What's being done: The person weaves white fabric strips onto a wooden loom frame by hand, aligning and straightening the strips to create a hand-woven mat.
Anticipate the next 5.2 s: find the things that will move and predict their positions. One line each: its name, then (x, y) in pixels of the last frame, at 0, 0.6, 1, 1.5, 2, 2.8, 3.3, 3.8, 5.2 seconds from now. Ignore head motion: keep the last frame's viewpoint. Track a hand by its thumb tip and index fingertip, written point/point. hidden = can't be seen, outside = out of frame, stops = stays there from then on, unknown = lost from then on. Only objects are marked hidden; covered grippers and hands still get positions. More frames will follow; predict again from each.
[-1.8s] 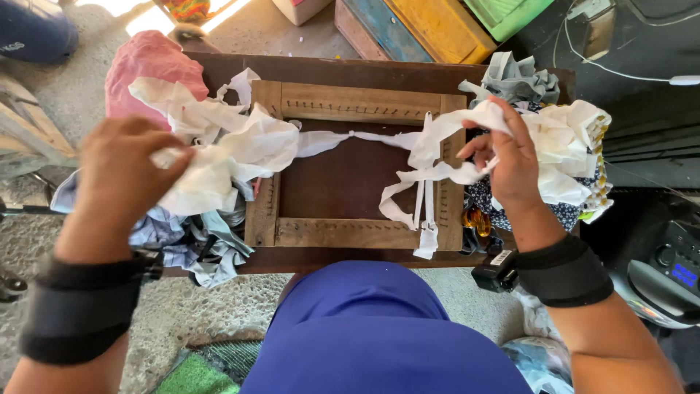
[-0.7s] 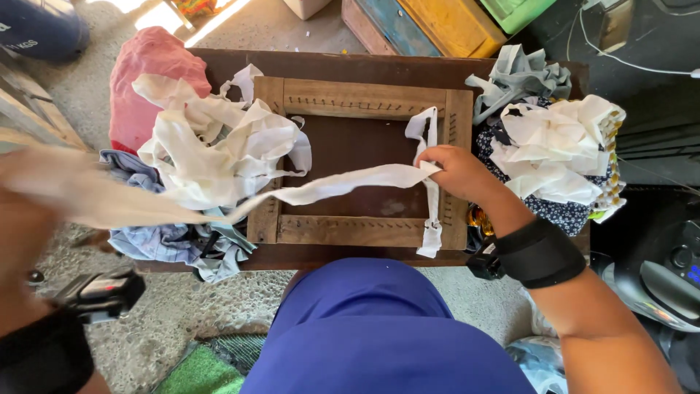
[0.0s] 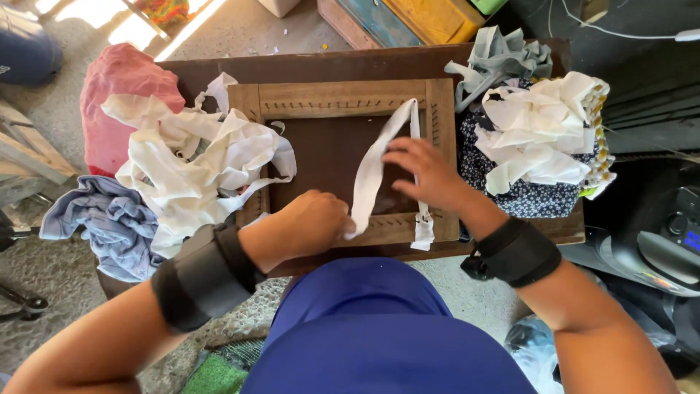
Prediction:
long white fabric strip: (367, 181) (377, 194) (375, 183) (390, 146) (391, 141) (388, 177) (382, 193) (377, 210) (411, 174)
left hand: (340, 230)/(346, 230) (348, 266)/(346, 268) (344, 211)/(333, 203) (352, 188)/(348, 186) (356, 206)/(351, 201) (362, 235)/(354, 225) (343, 201)/(345, 196) (335, 202)/(334, 199) (390, 213)/(386, 216)
right hand: (396, 185)/(385, 159) (402, 165)/(397, 156) (404, 175)/(399, 169) (421, 146)/(414, 129) (429, 117)/(420, 113) (396, 174)/(387, 172) (402, 193)/(398, 187) (395, 216)/(391, 207) (418, 250)/(409, 236)

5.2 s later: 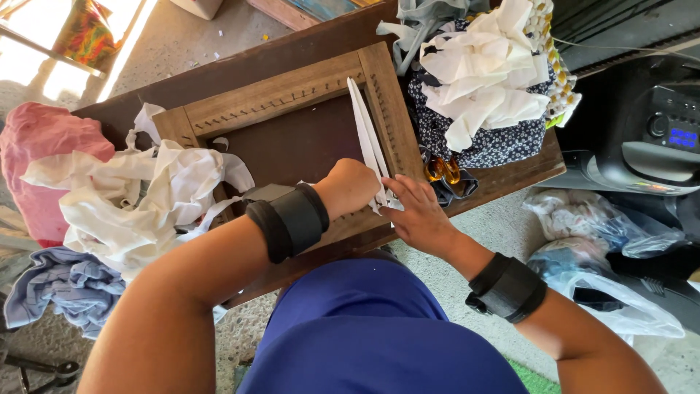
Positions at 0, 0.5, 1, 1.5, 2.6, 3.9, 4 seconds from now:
long white fabric strip: (367, 148) (367, 154) (344, 140) (353, 133) (354, 147) (349, 163) (349, 162)
left hand: (359, 194)/(357, 197) (333, 151)/(334, 154) (314, 97)/(320, 98) (328, 70)/(332, 68) (314, 110)/(315, 112) (357, 255)/(356, 251) (353, 253)/(352, 250)
right hand: (396, 223)/(382, 212) (396, 220)/(375, 205) (388, 210)/(380, 204) (390, 212)/(379, 204) (394, 213)/(380, 205) (365, 222)/(364, 218) (364, 225)/(354, 218)

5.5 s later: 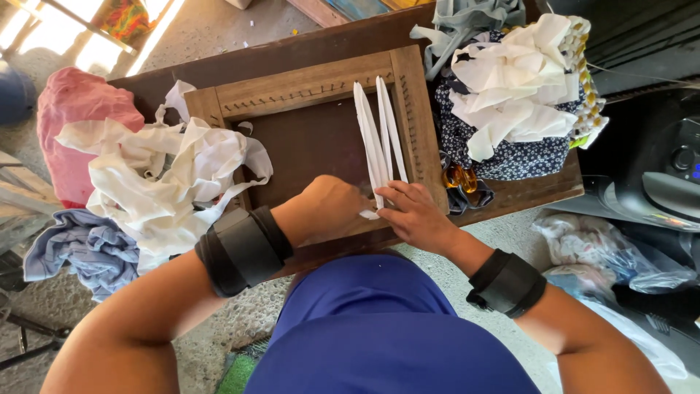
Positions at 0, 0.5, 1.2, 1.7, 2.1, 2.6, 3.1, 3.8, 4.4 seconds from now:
long white fabric strip: (374, 151) (372, 150) (373, 149) (372, 141) (370, 142) (372, 145) (364, 146) (355, 153) (354, 155)
left hand: (363, 217)/(362, 210) (328, 182)/(328, 186) (292, 111)/(292, 118) (332, 67)/(332, 68) (323, 74)/(325, 78) (338, 115)/(338, 114) (315, 174)/(309, 177) (286, 193)/(287, 160) (320, 208)/(309, 215)

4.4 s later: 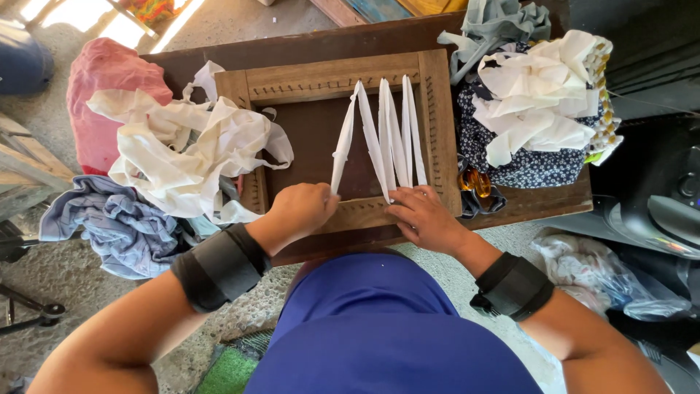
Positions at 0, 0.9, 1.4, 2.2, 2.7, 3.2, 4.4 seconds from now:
left hand: (335, 197)/(322, 204) (361, 231)/(361, 228) (362, 201)/(351, 198) (333, 178)/(322, 174) (334, 102)/(333, 102) (350, 74)/(351, 69) (332, 77)/(332, 81)

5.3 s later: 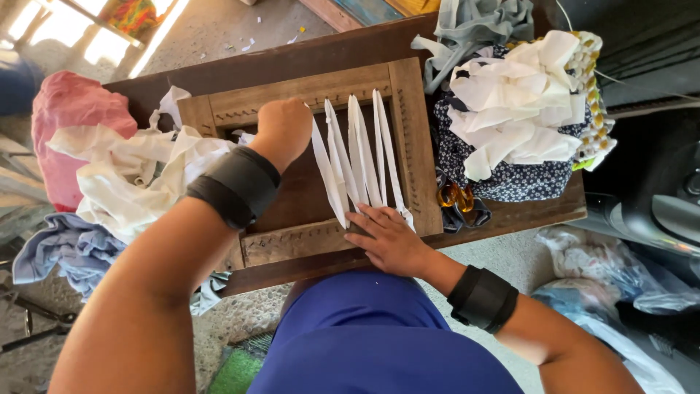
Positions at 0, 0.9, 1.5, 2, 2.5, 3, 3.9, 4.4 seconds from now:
long white fabric strip: (343, 162) (325, 167) (326, 163) (320, 163) (321, 162) (323, 162) (335, 159) (328, 162)
left hand: (297, 122)/(298, 125) (310, 241)/(306, 242) (321, 252)/(320, 249) (315, 266)/(317, 261) (304, 270)/(307, 264) (295, 247)/(313, 226) (302, 194)/(302, 196) (261, 151)/(268, 145)
right hand: (369, 250)/(348, 235) (353, 242)/(343, 231) (330, 246)/(315, 232) (314, 243)/(307, 233) (319, 245)/(309, 240) (324, 244)/(316, 238) (338, 249)/(324, 230) (333, 245)/(318, 233)

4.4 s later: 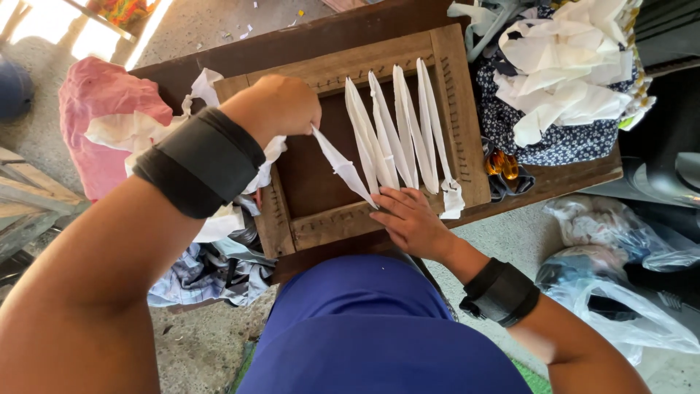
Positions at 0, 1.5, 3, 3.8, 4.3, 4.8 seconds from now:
long white fabric strip: (377, 140) (375, 137) (359, 147) (344, 167) (351, 171) (348, 151)
left hand: (307, 133)/(312, 127) (318, 89)/(317, 92) (289, 183)/(279, 185) (331, 217)/(324, 218) (302, 201)/(296, 199) (218, 140)/(219, 146)
right hand: (387, 225)/(372, 214) (384, 228)/(368, 213) (386, 230)/(375, 221) (342, 128)/(316, 123) (336, 182)/(331, 181) (349, 193)/(346, 185)

